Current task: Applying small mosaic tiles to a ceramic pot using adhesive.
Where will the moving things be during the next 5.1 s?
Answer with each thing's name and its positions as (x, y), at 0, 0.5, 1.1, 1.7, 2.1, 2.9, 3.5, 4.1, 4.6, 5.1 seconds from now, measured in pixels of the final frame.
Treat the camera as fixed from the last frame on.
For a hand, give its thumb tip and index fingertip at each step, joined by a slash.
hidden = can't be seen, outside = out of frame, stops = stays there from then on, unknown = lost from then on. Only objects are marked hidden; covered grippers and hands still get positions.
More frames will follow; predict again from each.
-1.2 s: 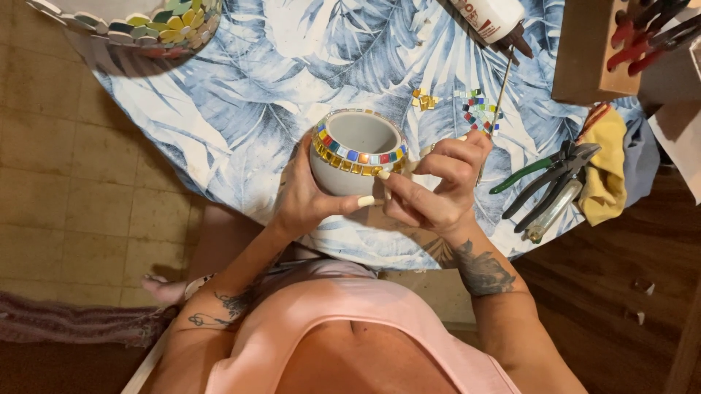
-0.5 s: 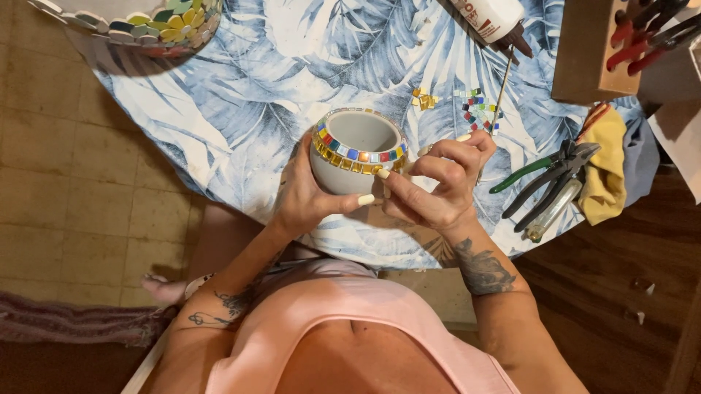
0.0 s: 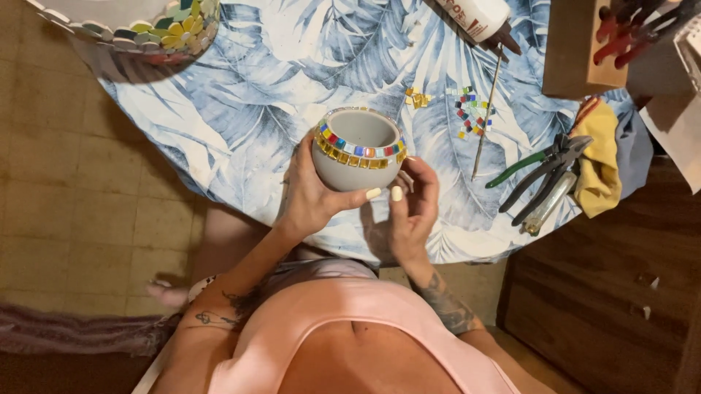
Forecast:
small gray ceramic pot with mosaic tile rim: (358, 150) (371, 161) (377, 162) (374, 156) stops
left hand: (367, 198)/(317, 129) (387, 209)/(326, 142) (394, 205)/(336, 139) (390, 202)/(335, 136) stops
right hand: (397, 190)/(414, 161) (404, 199)/(410, 170) (402, 196)/(427, 192) (400, 186)/(414, 180) (391, 180)/(406, 170) (394, 177)/(402, 170) (394, 177)/(401, 170) (392, 176)/(401, 172) (396, 181)/(415, 172) (379, 180)/(394, 171)

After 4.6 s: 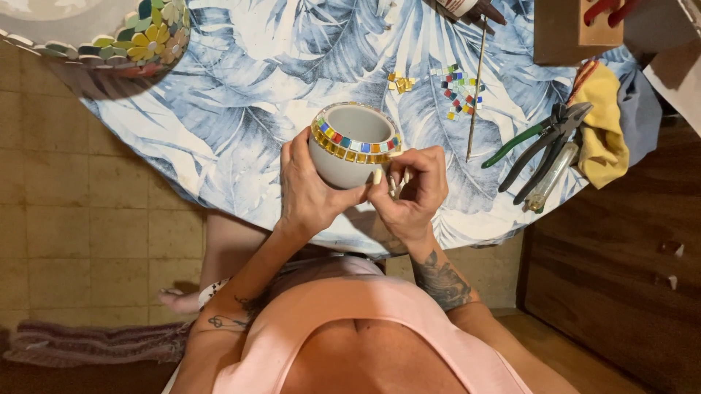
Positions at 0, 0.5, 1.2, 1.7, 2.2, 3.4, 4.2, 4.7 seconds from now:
small gray ceramic pot with mosaic tile rim: (354, 146) (351, 147) (349, 148) (349, 148) (353, 145) (370, 48) (388, 58) (400, 58)
left hand: (375, 193)/(310, 128) (374, 192)/(311, 130) (369, 192)/(310, 131) (371, 193)/(309, 130) (366, 193)/(311, 128) (388, 116)/(310, 41) (396, 138)/(339, 57) (405, 151)/(361, 70)
right hand: (378, 168)/(396, 156) (360, 168)/(373, 157) (361, 167)/(374, 158) (363, 169)/(383, 156) (396, 174)/(420, 152) (414, 76)/(393, 45) (436, 72)/(399, 50) (437, 73)/(395, 54)

